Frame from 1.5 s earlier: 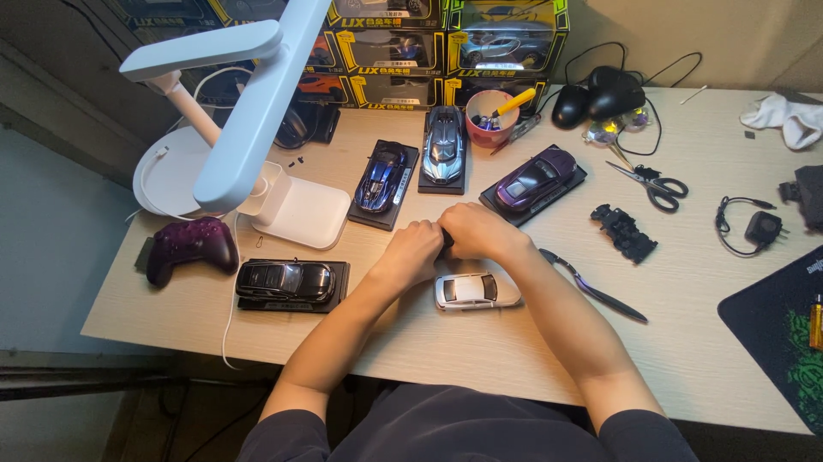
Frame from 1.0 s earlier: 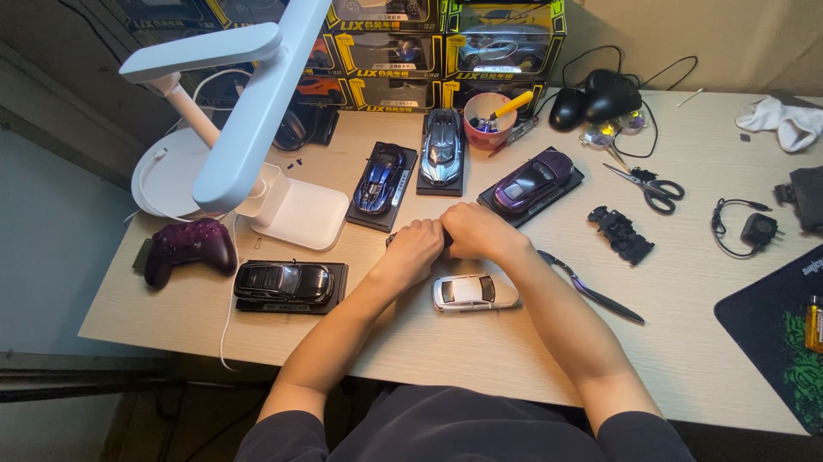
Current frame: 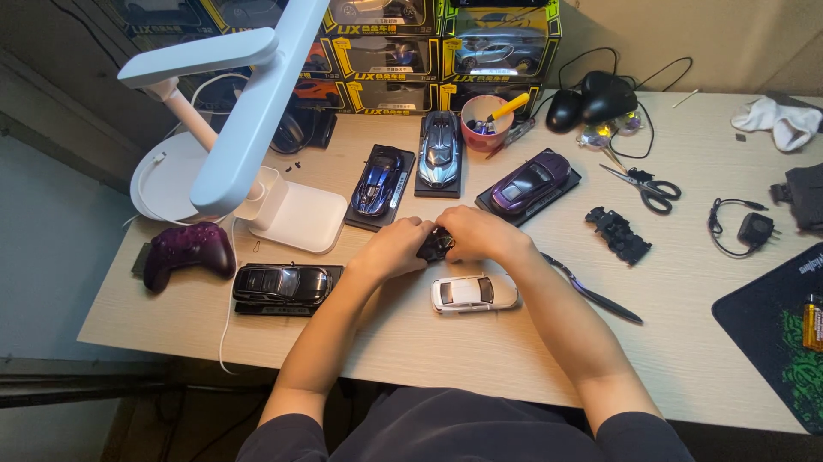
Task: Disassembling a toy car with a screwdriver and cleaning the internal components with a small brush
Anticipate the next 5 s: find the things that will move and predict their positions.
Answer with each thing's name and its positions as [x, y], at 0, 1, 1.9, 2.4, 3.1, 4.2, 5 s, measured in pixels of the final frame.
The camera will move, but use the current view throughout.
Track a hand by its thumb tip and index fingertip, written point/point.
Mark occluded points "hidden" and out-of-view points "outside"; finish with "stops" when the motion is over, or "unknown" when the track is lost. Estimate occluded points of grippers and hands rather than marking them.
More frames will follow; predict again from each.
black plastic toy car interior: [432, 244] [433, 244] [430, 240] [430, 240] [430, 238] [389, 307] [412, 301]
toy car chassis with wiring: [441, 241] [442, 242] [441, 243] [442, 244] [430, 255] [422, 237] [422, 237]
left hand: [418, 265]/[425, 233] [436, 267]/[426, 233] [437, 256]/[424, 227] [443, 251]/[424, 225] [446, 244]/[427, 223] [408, 325]/[399, 289] [434, 324]/[416, 275]
right hand: [452, 260]/[445, 234] [456, 260]/[443, 231] [454, 263]/[440, 230] [454, 261]/[439, 230] [457, 259]/[443, 232] [494, 221]/[488, 185] [658, 217]/[660, 216]

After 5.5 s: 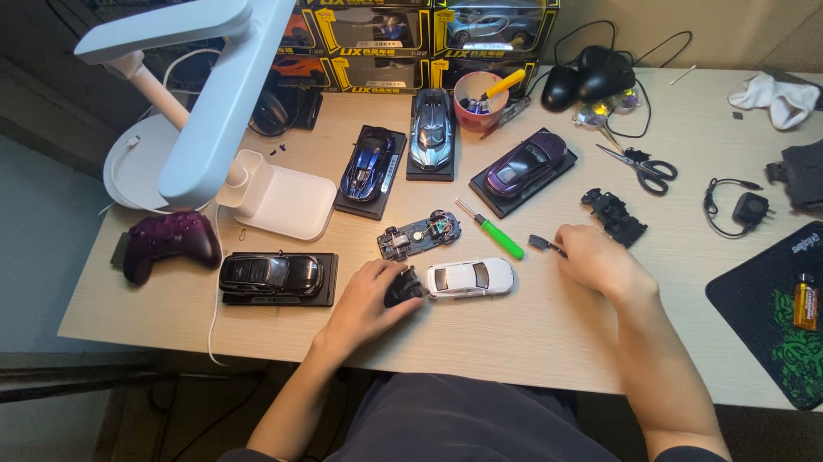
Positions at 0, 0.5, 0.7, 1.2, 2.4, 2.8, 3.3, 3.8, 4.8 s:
black plastic toy car interior: [404, 287] [413, 238] [441, 239] [438, 249] [479, 236] [438, 247] [437, 245] stops
black and purple toothbrush: [563, 254] [564, 258] [506, 282] [603, 279] [605, 289] [566, 239] [547, 153] [541, 150] [543, 175]
purple model car on black base: [523, 168] [523, 168] [523, 168] [523, 168] [523, 168] [523, 168] [507, 170] [511, 161] [513, 192]
left hand: [416, 303]/[407, 268] [402, 214]/[431, 222] [425, 211]/[461, 228] [417, 215]/[462, 236] [471, 203]/[503, 232] [426, 217]/[460, 238] [427, 218]/[458, 239] [428, 218]/[457, 235] [424, 216]/[453, 233]
right hand: [555, 257]/[563, 248] [547, 251]/[530, 234] [493, 290]/[476, 256] [593, 256]/[617, 226] [620, 273]/[631, 259] [562, 233]/[578, 220] [553, 175]/[515, 134] [527, 180]/[527, 135] [522, 209]/[539, 163]

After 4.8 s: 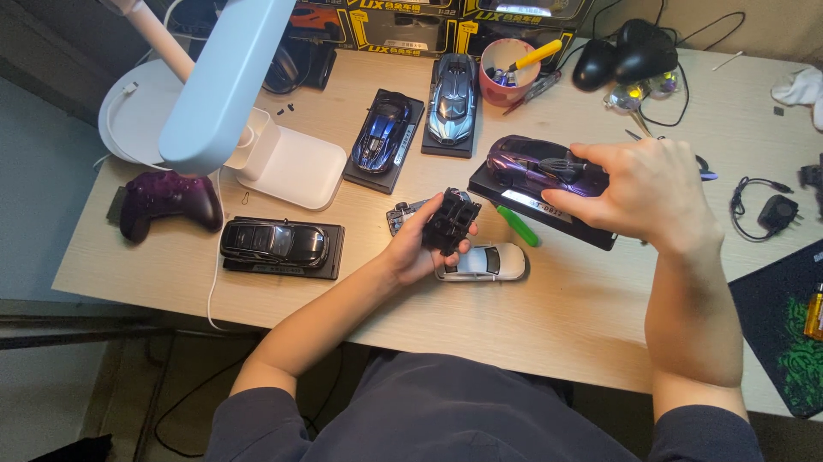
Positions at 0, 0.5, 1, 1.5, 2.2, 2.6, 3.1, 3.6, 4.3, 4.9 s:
black plastic toy car interior: [450, 222] [451, 221] [446, 213] [444, 207] [438, 212] [432, 202] [441, 213] [437, 209] [431, 201] [414, 185]
black and purple toothbrush: [620, 172] [606, 151] [588, 140] [521, 195] [483, 206] [484, 212] [496, 211] [499, 198] [499, 204] [487, 209]
purple model car on black base: [550, 180] [545, 154] [533, 148] [540, 149] stops
left hand: [441, 195]/[470, 216] [442, 193]/[473, 212] [426, 185]/[468, 203] [430, 187]/[464, 193] [418, 180]/[462, 187] [412, 174]/[449, 174] [428, 183]/[461, 186] [425, 180]/[460, 187] [407, 174]/[448, 173] [395, 180]/[414, 168]
right hand: [550, 197]/[575, 148] [550, 176]/[567, 122] [548, 169]/[557, 121] [502, 189]/[483, 169] [466, 202]/[441, 194] [460, 215]/[436, 212] [476, 213]/[454, 210] [477, 197]/[456, 190] [489, 207]/[459, 194] [484, 216]/[448, 191]

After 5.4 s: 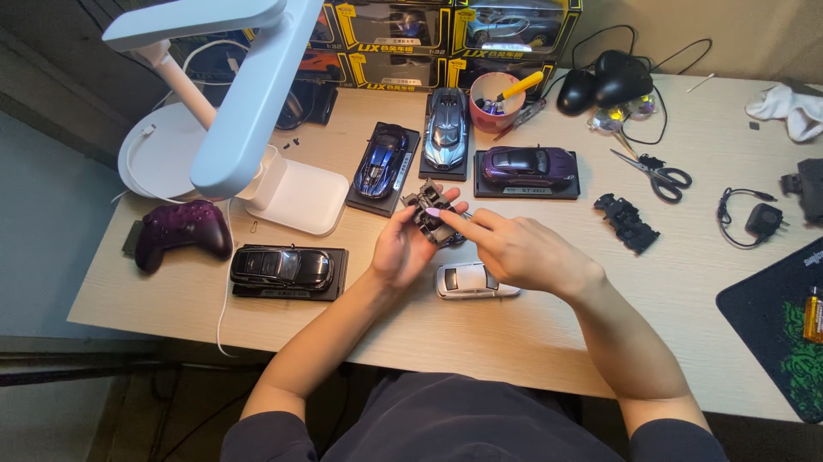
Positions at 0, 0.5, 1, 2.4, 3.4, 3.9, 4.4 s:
black plastic toy car interior: [435, 214] [437, 214] [443, 217] [446, 223] [454, 237] [461, 255] [448, 251]
black and purple toothbrush: [482, 234] [501, 245] [509, 247] [514, 260] [507, 275] [514, 253] [518, 259]
left hand: [412, 207]/[441, 185] [429, 218]/[442, 196] [438, 221]/[446, 200] [427, 207]/[452, 205] [457, 232]/[459, 204] [455, 249]/[471, 232] [446, 246]/[465, 230]
right hand: [484, 240]/[441, 212] [492, 252]/[468, 220] [499, 253]/[477, 224] [506, 268]/[476, 243] [500, 281]/[470, 262] [502, 261]/[483, 232] [510, 265]/[490, 237]

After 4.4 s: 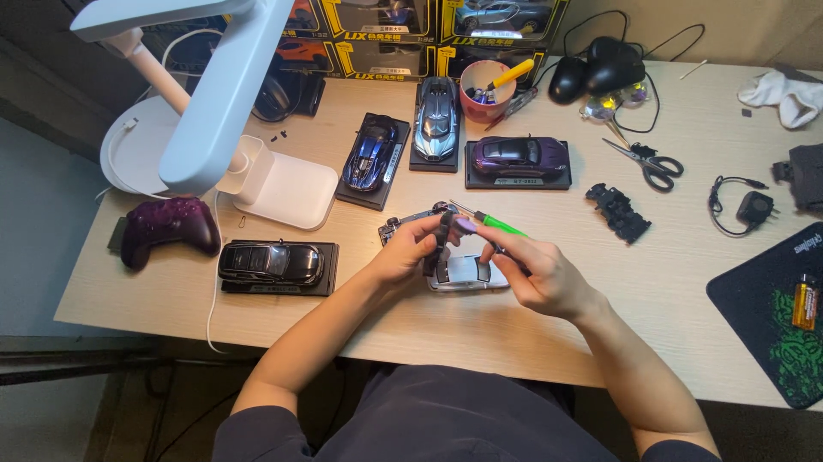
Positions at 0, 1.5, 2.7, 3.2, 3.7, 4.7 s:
black plastic toy car interior: [438, 244] [443, 227] [450, 240] [448, 232] [453, 247] [439, 231]
left hand: [435, 239]/[456, 222] [460, 255]/[451, 193] [465, 266]/[466, 209] [461, 260]/[462, 215] [458, 260]/[465, 226] [445, 238]/[447, 198]

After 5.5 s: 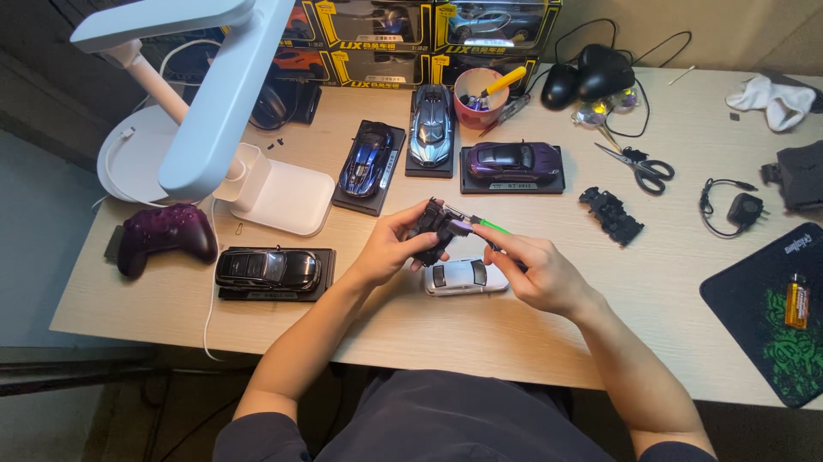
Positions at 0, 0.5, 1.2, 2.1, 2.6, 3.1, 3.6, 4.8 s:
left hand: [441, 238]/[444, 199] [437, 228]/[442, 212] [427, 217]/[440, 202] [437, 229]/[455, 219] [442, 228]/[457, 229] [442, 227]/[452, 227] [450, 237]/[460, 237] [447, 236]/[457, 228]
right hand: [495, 254]/[472, 227] [493, 249]/[472, 223] [484, 257]/[461, 236] [496, 246]/[484, 230] [488, 246]/[474, 238] [485, 248]/[475, 246] [482, 252]/[470, 248] [488, 251]/[480, 245]

